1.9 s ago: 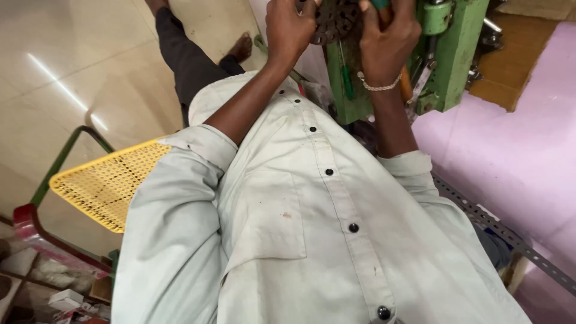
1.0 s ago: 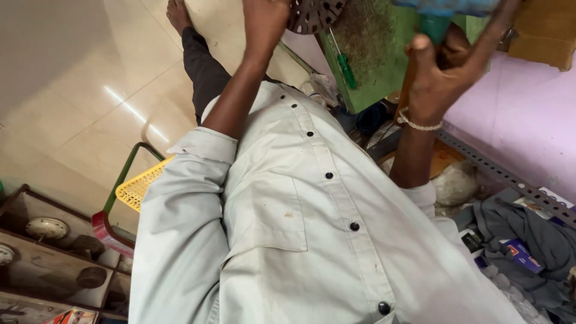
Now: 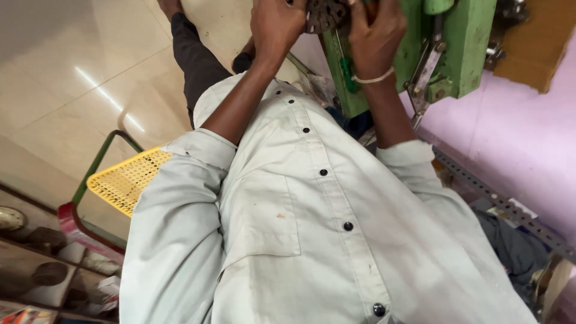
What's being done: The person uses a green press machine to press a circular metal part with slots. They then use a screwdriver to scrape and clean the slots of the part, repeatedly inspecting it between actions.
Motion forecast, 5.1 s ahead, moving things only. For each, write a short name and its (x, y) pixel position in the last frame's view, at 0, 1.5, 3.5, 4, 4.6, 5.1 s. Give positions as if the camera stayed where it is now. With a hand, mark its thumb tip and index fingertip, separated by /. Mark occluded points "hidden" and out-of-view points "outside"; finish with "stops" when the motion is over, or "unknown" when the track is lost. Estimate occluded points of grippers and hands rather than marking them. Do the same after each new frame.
round slotted metal stator core: (324, 12) (327, 17) (330, 31) (316, 20) (295, 2) (260, 52)
blue-headed hammer with wooden handle: (373, 11) (385, 33) (423, 47) (421, 32) (409, 72) (403, 84)
left hand: outside/(292, 0) outside/(290, 3) (319, 13)/(307, 17) (304, 13)/(293, 14) outside (259, 57)/(277, 62)
right hand: outside (364, 4)/(378, 4) (410, 27)/(422, 37) (408, 21)/(439, 22) (425, 50)/(455, 22) (418, 61)/(431, 45)

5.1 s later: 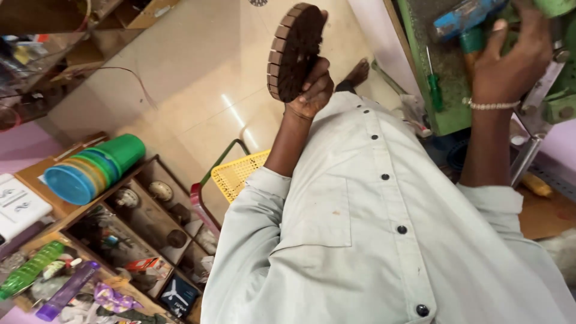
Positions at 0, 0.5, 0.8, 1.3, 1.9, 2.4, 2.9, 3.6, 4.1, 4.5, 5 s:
round slotted metal stator core: (295, 52) (338, 75) (337, 60) (332, 55) (342, 67) (345, 75) (341, 81) (313, 57) (314, 74) (321, 92) (327, 84)
blue-headed hammer with wooden handle: (474, 63) (446, 68) stops
left hand: (298, 57)/(309, 58) (319, 66)/(347, 70) (274, 62)/(300, 50) (309, 76)/(311, 58) (306, 84)/(294, 44) (312, 94)/(307, 69) (326, 98)/(320, 66) (277, 48)/(288, 34) (297, 81)/(273, 35) (320, 115)/(313, 72) (320, 94)/(314, 73)
right hand: (489, 32)/(508, 7) (360, 69)/(364, 45) (370, 31)/(387, 53) (375, 42)/(359, 34) (357, 74)/(359, 54) (373, 84)/(375, 54) (362, 77)/(365, 53) (344, 62)/(349, 62) (345, 87)/(338, 56) (335, 97)/(331, 73) (351, 87)/(339, 62)

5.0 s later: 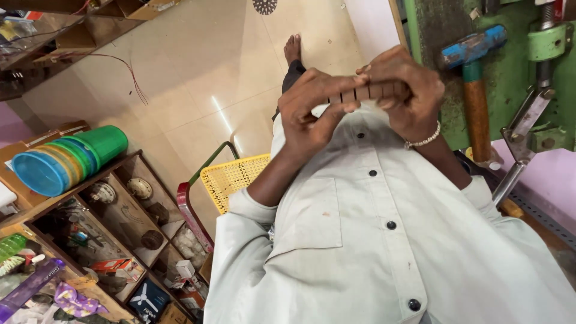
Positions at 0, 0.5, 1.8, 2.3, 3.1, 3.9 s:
round slotted metal stator core: (362, 93) (317, 60) (314, 50) (336, 68) (402, 30) (408, 26)
blue-headed hammer with wooden handle: (475, 94) (475, 94) (475, 94) (475, 94) (486, 86) (497, 52)
left hand: (352, 101)/(350, 80) (275, 40)/(297, 32) (284, 65)/(293, 46) (308, 81)/(305, 47) (380, 29)/(383, 32) (398, 11)/(387, 8)
right hand: (390, 99)/(376, 72) (394, 55)/(394, 39) (366, 38)/(345, 19) (359, 58)/(356, 19) (461, 81)/(523, 48) (476, 49)/(547, 12)

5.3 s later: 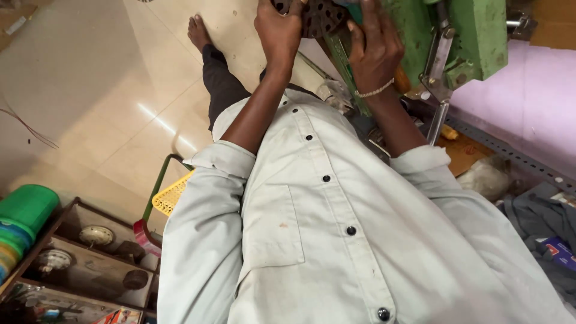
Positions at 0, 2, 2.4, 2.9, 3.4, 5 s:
round slotted metal stator core: (315, 13) (330, 24) (329, 19) (320, 12) (329, 13) hidden
blue-headed hammer with wooden handle: (373, 40) (388, 43) (376, 46) (366, 41) (375, 39) (422, 57)
left hand: outside (300, 4)/(299, 19) (309, 4)/(304, 9) (304, 8)/(303, 10) (298, 1)/(296, 13) unknown
right hand: (356, 23)/outside (371, 19)/(381, 11) (358, 27)/outside (350, 24)/outside (356, 16)/outside (399, 43)/(450, 35)

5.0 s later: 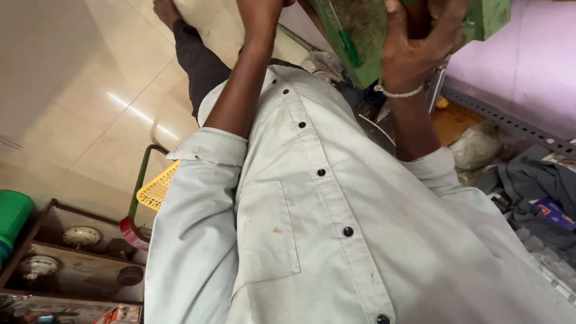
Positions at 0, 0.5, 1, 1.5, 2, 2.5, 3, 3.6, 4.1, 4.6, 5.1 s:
round slotted metal stator core: hidden hidden hidden (252, 26) (275, 45) (302, 80) (270, 41) (233, 28) (224, 28) (242, 37) (293, 24)
blue-headed hammer with wooden handle: (418, 20) (392, 17) (373, 52) (385, 43) (404, 30) (437, 6) stops
right hand: (391, 5)/outside (370, 8)/(387, 1) (364, 42)/(393, 7) (320, 53)/(332, 24) (290, 49)/(300, 22) (345, 67)/(317, 37) (320, 44)/(281, 11) (280, 30)/outside (273, 18)/(240, 0) (283, 39)/outside (322, 29)/outside

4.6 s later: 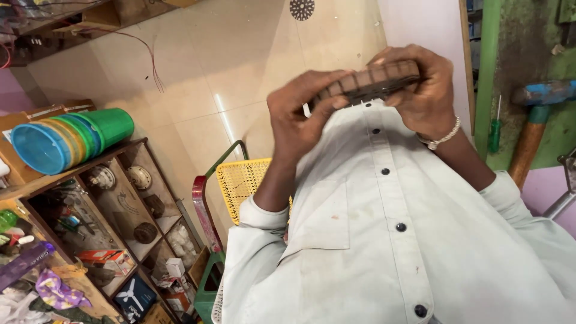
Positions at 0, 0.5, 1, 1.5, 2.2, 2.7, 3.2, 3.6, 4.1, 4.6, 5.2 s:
round slotted metal stator core: (364, 86) (409, 95) (389, 92) (395, 99) (393, 92) (399, 99) (381, 99) (382, 107) (366, 95) (368, 84) (371, 100)
left hand: (349, 96)/(344, 72) (391, 109)/(388, 86) (360, 90)/(357, 66) (382, 112)/(380, 82) (380, 111)/(381, 76) (393, 112)/(393, 87) (370, 113)/(366, 77) (373, 121)/(365, 95) (348, 95)/(340, 80) (356, 94)/(343, 75) (369, 127)/(361, 83)
right hand: (395, 101)/(381, 64) (431, 109)/(413, 74) (441, 108)/(414, 73) (428, 108)/(413, 82) (423, 112)/(401, 79) (442, 103)/(439, 71) (411, 121)/(395, 88) (406, 120)/(389, 93) (417, 105)/(385, 72) (405, 96)/(387, 61) (386, 114)/(383, 86)

